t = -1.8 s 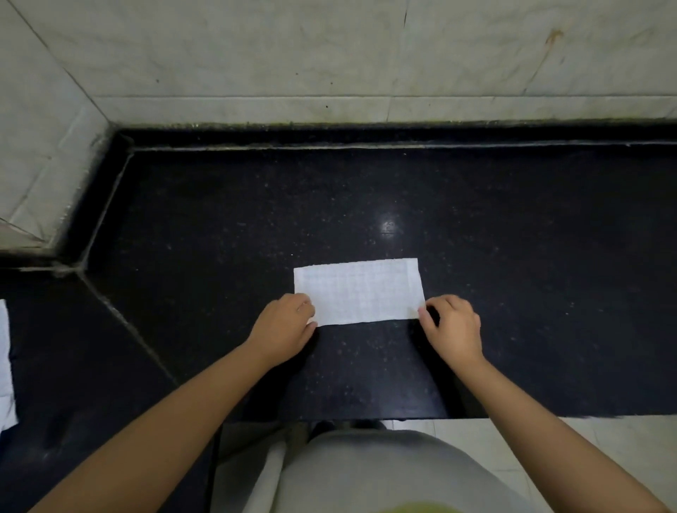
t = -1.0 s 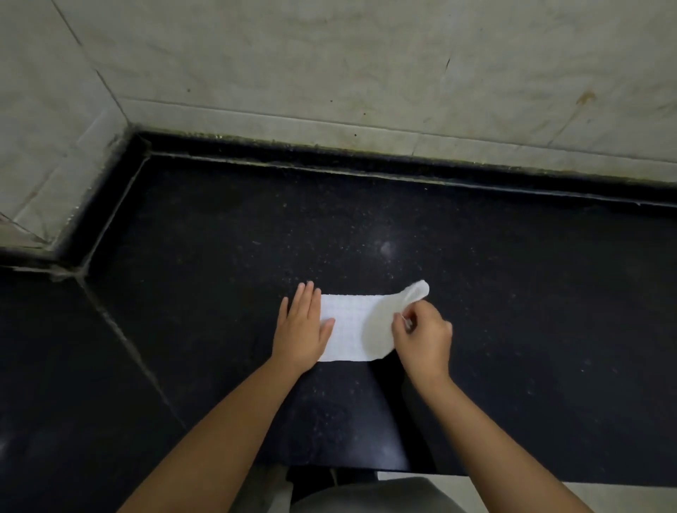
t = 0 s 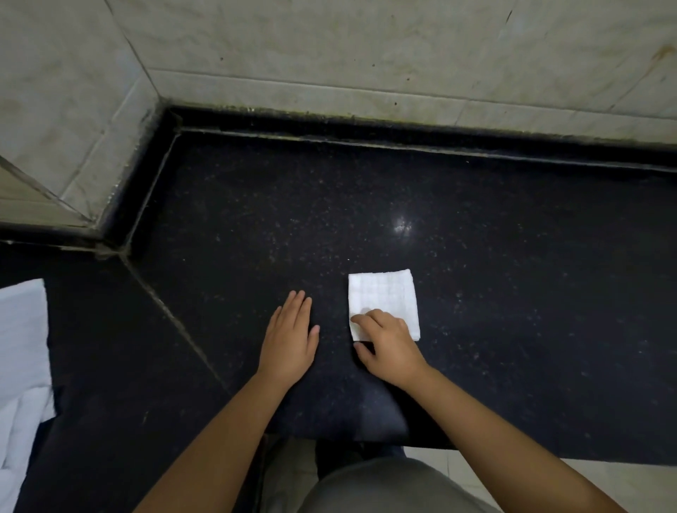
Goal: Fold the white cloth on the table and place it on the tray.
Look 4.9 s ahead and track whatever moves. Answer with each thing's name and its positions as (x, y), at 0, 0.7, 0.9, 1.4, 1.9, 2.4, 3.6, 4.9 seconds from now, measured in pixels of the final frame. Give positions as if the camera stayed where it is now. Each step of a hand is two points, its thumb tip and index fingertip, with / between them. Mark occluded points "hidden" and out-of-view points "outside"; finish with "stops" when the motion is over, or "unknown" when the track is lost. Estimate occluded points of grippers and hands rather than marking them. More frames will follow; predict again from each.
white cloth: (383, 300) (383, 301) (425, 314) outside outside outside outside hidden
left hand: (318, 319)/(307, 292) (377, 337)/(365, 333) (393, 324)/(404, 317) outside outside outside outside unknown
right hand: (359, 344)/(355, 324) (420, 326)/(410, 330) (454, 340)/(442, 341) outside outside outside outside unknown

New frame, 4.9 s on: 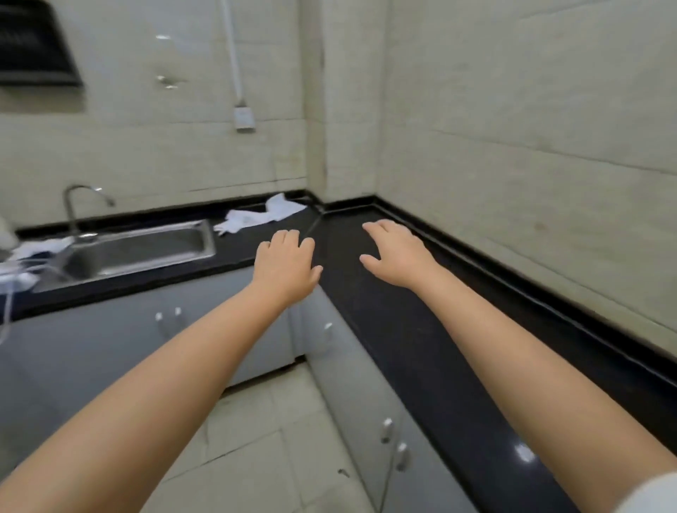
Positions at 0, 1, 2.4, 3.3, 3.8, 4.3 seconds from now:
white cloth: (243, 219) (243, 219) (250, 200) (363, 254) (370, 266) (378, 275)
left hand: (320, 261)/(305, 243) (228, 206)/(222, 205) (241, 196)/(244, 198) (341, 251)/(344, 257) (360, 251)/(364, 256) (377, 255)/(377, 259)
right hand: (361, 253)/(365, 222) (262, 203)/(266, 199) (275, 188)/(276, 194) (363, 279)/(361, 284) (389, 280)/(388, 283) (411, 283)/(411, 287)

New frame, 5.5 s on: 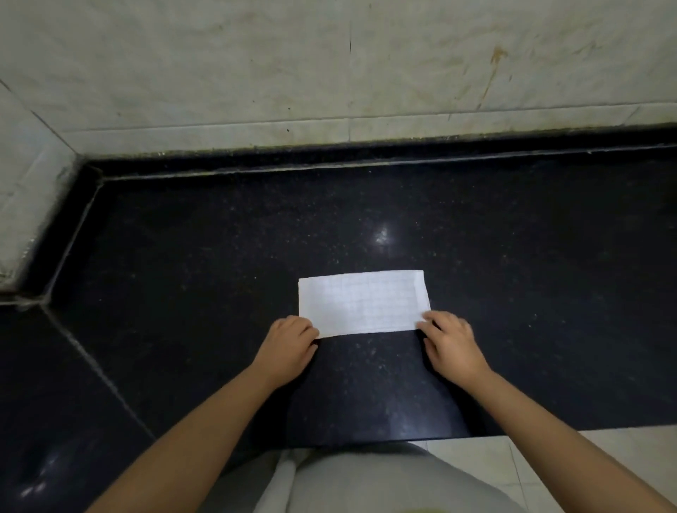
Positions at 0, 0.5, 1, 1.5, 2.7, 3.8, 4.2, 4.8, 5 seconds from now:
white cloth: (364, 304) (366, 303) (358, 302) (322, 300) (323, 304) outside outside outside outside
left hand: (310, 360)/(311, 355) (326, 306)/(313, 277) (326, 311)/(312, 283) (243, 328)/(233, 305) (320, 337)/(313, 312) outside outside outside outside
right hand: (434, 362)/(423, 340) (422, 317)/(440, 318) (413, 300)/(418, 299) (311, 323)/(307, 330) (365, 339)/(360, 338) outside outside outside outside

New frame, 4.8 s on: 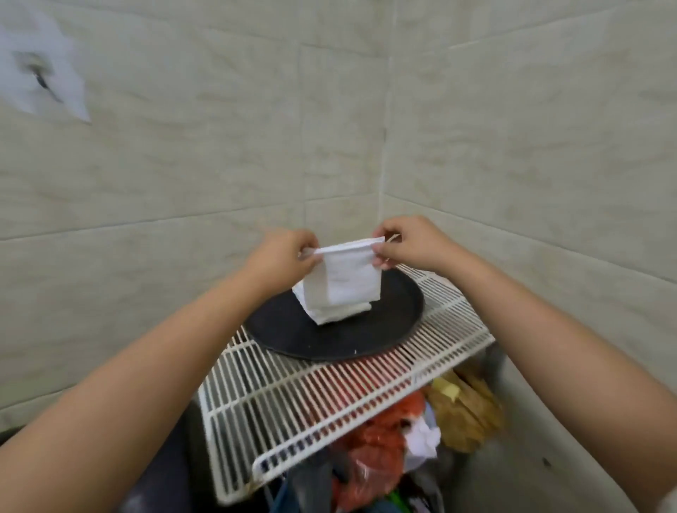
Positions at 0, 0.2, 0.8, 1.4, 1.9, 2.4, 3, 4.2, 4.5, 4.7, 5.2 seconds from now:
white cloth: (345, 275) (353, 216) (362, 258) (359, 284) hidden hidden hidden hidden hidden hidden hidden
left hand: (318, 251)/(315, 249) (319, 229)/(318, 221) (331, 288)/(320, 275) outside unknown
right hand: (378, 248)/(373, 248) (372, 226)/(364, 228) (368, 280)/(375, 284) (42, 422)/(32, 368) unknown

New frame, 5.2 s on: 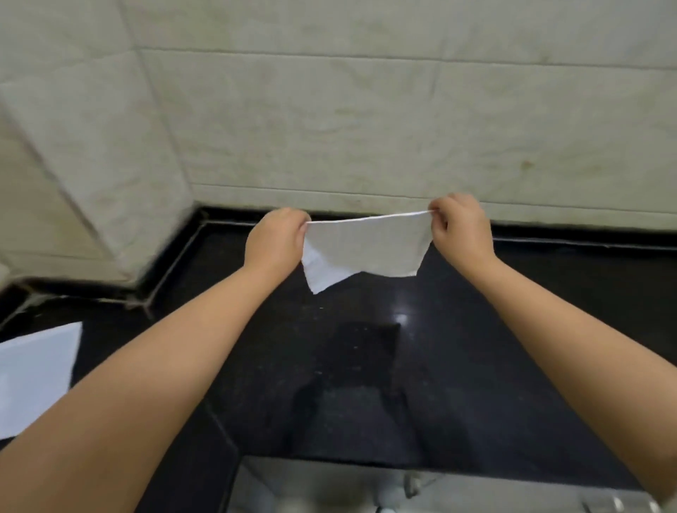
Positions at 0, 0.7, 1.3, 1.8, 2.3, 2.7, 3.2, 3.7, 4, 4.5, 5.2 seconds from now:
white cloth: (366, 246) (399, 341) (396, 343) (394, 316) (392, 330) (395, 329) (380, 320) (361, 321) (358, 321) (361, 326) (531, 358)
left hand: (300, 217)/(302, 223) (351, 322)/(350, 326) (339, 314)/(339, 318) (343, 292)/(341, 294) (348, 348)/(341, 345) (359, 331)/(350, 305) (348, 327)/(340, 303) (291, 334)/(282, 312) (303, 332)/(297, 308) (340, 355)/(343, 345) (493, 343)/(491, 338)
right hand: (442, 214)/(434, 213) (455, 328)/(450, 332) (449, 316)/(442, 321) (447, 297)/(441, 299) (442, 360)/(441, 358) (446, 354)/(452, 363) (420, 314)/(422, 315) (343, 349)/(342, 350) (345, 341)/(343, 348) (402, 381)/(383, 356) (569, 352)/(548, 347)

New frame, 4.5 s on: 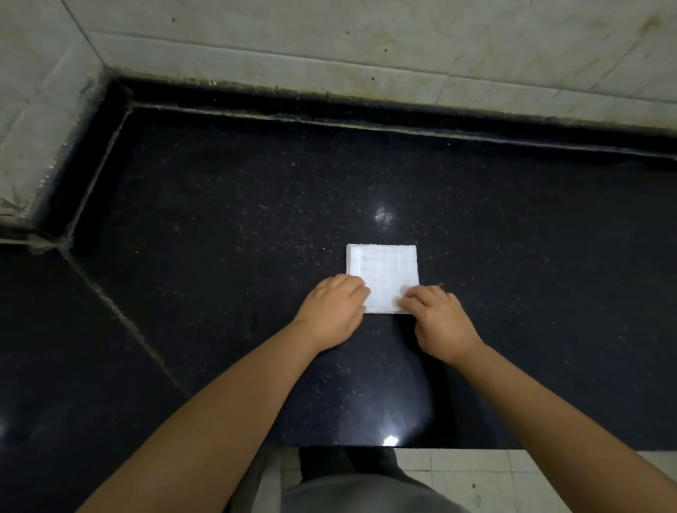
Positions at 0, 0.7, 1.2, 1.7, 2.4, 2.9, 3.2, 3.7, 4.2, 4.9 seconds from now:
white cloth: (382, 278) (668, 365) outside outside outside outside outside outside hidden hidden
left hand: (355, 315)/(358, 301) (574, 322)/(575, 316) outside outside outside outside outside outside unknown
right hand: (429, 342)/(407, 313) outside/(644, 326) outside outside outside outside outside outside unknown

